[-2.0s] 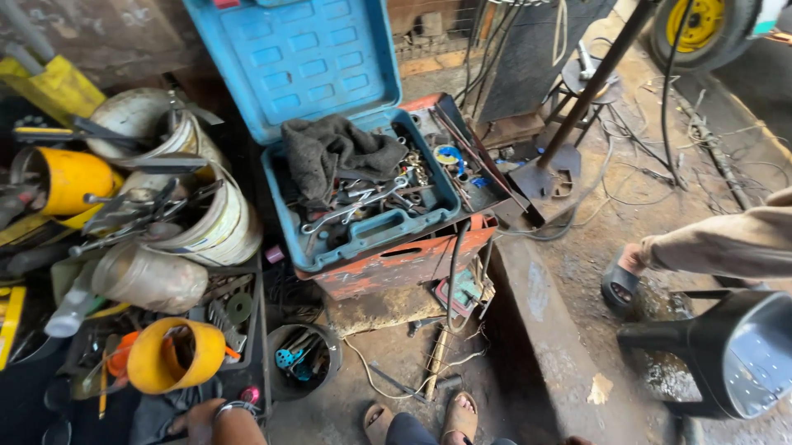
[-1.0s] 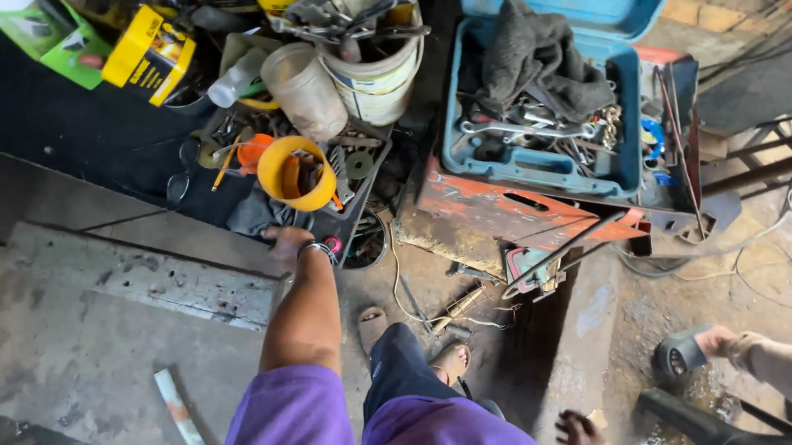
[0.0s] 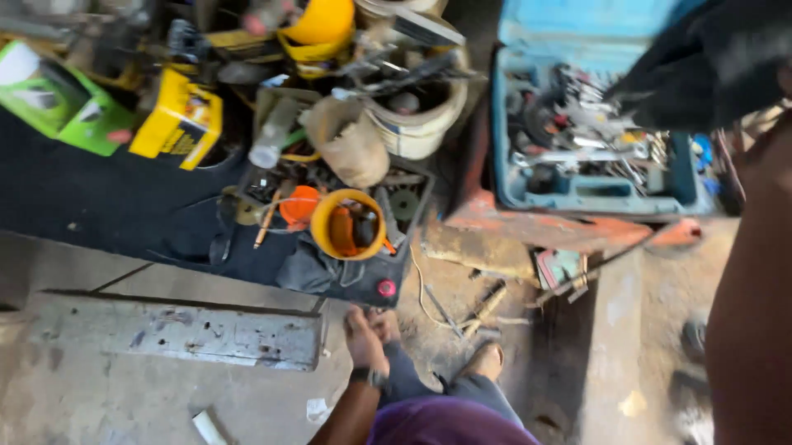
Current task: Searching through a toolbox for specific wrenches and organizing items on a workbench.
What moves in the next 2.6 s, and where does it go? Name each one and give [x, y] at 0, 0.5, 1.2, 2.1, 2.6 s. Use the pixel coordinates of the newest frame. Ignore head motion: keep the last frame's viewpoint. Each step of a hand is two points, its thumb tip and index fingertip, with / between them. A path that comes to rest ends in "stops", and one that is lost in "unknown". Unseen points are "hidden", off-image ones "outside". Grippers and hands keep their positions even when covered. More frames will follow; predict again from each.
dark grey rag: [705, 72] [557, 330] [630, 316] [618, 314] [568, 317]
left hand: [355, 309]/[368, 311] [513, 288]/[525, 256] [656, 350]/[642, 294] [699, 370]/[662, 305] [553, 293]/[599, 291]
right hand: [778, 82]/[767, 65] [599, 348]/[579, 277] [680, 325]/[669, 303] [654, 319]/[622, 302] [634, 350]/[622, 310]

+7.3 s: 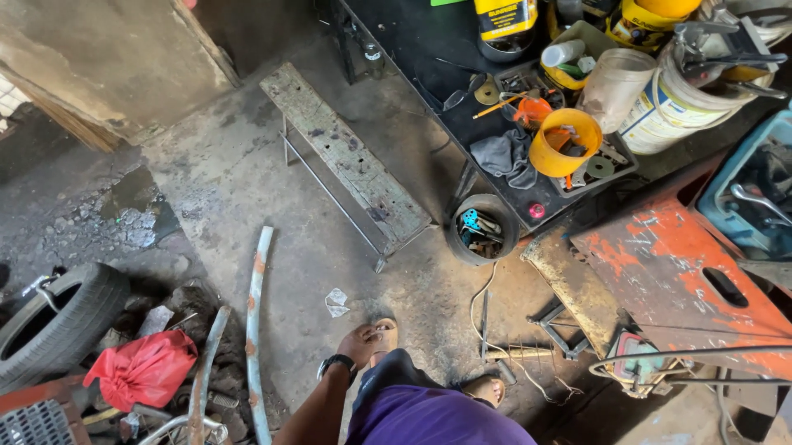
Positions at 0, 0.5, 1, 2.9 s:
narrow grey worn bench: [346, 157] [346, 157] [346, 157] [308, 171]
left hand: [381, 334]/[379, 328] [369, 358]/[363, 359] [353, 347]/[354, 349] [393, 254]/[389, 256]

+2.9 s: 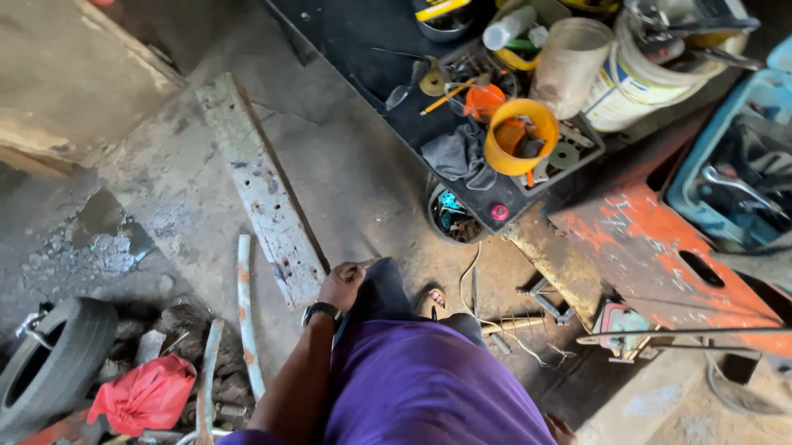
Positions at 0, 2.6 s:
narrow grey worn bench: [262, 192] [242, 112]
left hand: [364, 270]/[361, 269] [327, 2]/outside
right hand: [539, 399]/[545, 400] [575, 170]/[599, 183]

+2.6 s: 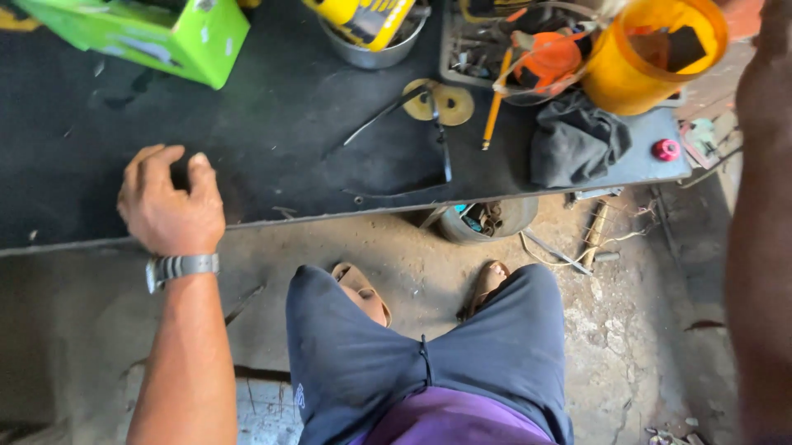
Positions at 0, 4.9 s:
right hand: [784, 6]/[763, 7] [680, 130]/[687, 121]

